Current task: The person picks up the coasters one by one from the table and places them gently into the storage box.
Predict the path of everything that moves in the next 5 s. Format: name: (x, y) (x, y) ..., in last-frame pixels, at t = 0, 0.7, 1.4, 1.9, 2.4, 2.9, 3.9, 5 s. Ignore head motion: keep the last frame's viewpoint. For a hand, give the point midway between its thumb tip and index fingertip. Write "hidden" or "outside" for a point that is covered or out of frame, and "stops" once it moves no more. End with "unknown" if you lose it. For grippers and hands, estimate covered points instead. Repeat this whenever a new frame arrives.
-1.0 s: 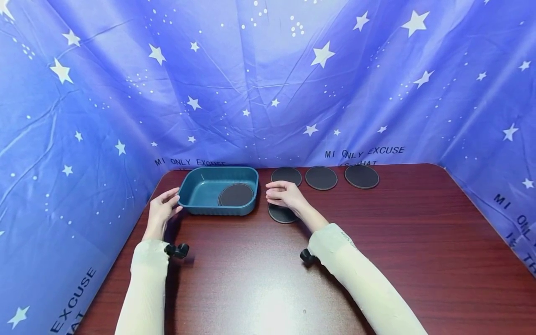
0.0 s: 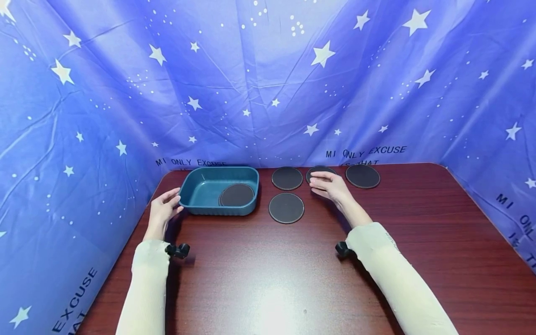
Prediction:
right hand: (316, 178) (351, 170) (386, 160) (379, 172) (375, 175) stops

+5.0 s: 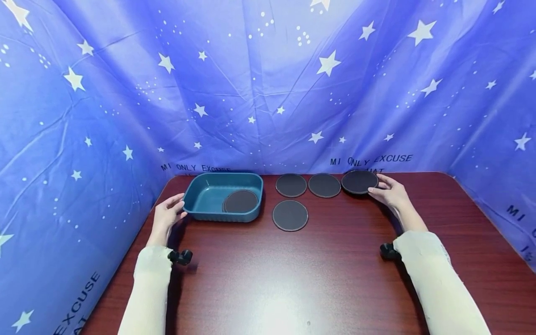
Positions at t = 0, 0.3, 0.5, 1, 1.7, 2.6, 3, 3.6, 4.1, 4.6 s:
round black coaster: (360, 181) (354, 178) (344, 178) (310, 179) (258, 185) (245, 193) (243, 195) (242, 195) (242, 200) (242, 200)
right hand: (378, 182) (374, 179) (365, 178) (332, 178) (277, 180) (258, 182) (255, 182) (255, 186) stops

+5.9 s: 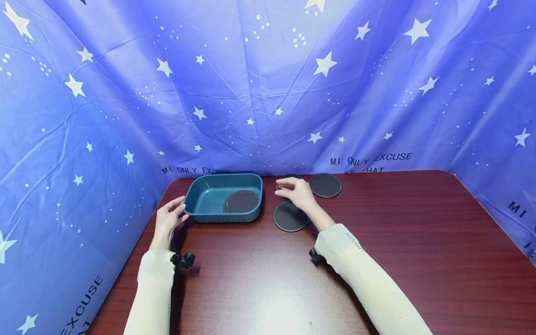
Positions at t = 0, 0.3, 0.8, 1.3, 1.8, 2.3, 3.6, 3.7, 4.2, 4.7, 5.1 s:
right hand: (280, 187) (292, 185) (318, 177) (337, 174) (337, 181) (333, 185) (342, 183) (342, 182) (344, 178) stops

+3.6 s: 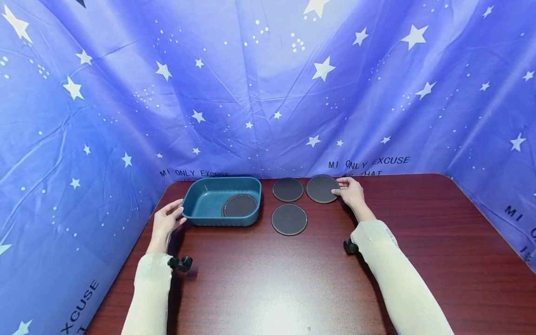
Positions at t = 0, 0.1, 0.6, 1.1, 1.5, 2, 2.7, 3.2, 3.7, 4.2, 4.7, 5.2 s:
round black coaster: (323, 188) (323, 188) (323, 187) (323, 187) (320, 185) (312, 185) (289, 184) (268, 184) (248, 191) (242, 199) stops
right hand: (340, 186) (340, 185) (342, 182) (342, 180) (340, 179) (332, 179) (310, 178) (286, 177) (264, 181) (253, 187) stops

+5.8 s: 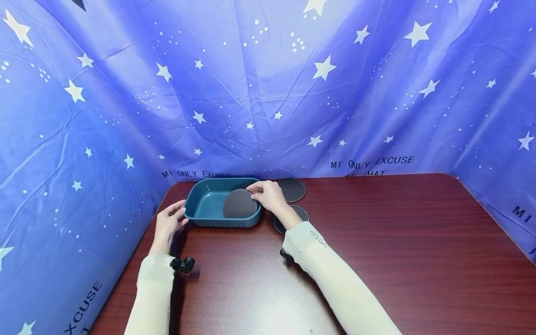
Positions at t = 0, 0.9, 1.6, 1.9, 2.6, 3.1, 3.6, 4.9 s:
right hand: (251, 193) (251, 193) (252, 192) (254, 191) (272, 190) (288, 187) (301, 183) (298, 190)

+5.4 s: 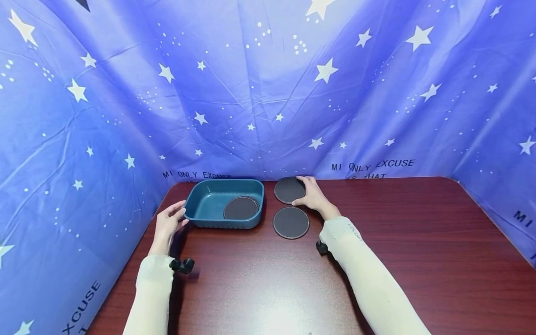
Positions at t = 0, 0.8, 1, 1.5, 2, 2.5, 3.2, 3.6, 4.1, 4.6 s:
round black coaster: (290, 191) (289, 189) (289, 188) (289, 189) (286, 184) (278, 179) (254, 188) (245, 196) (245, 201) (244, 203)
right hand: (299, 190) (304, 188) (305, 186) (306, 186) (305, 180) (298, 175) (273, 183) (262, 188) (260, 191) (259, 193)

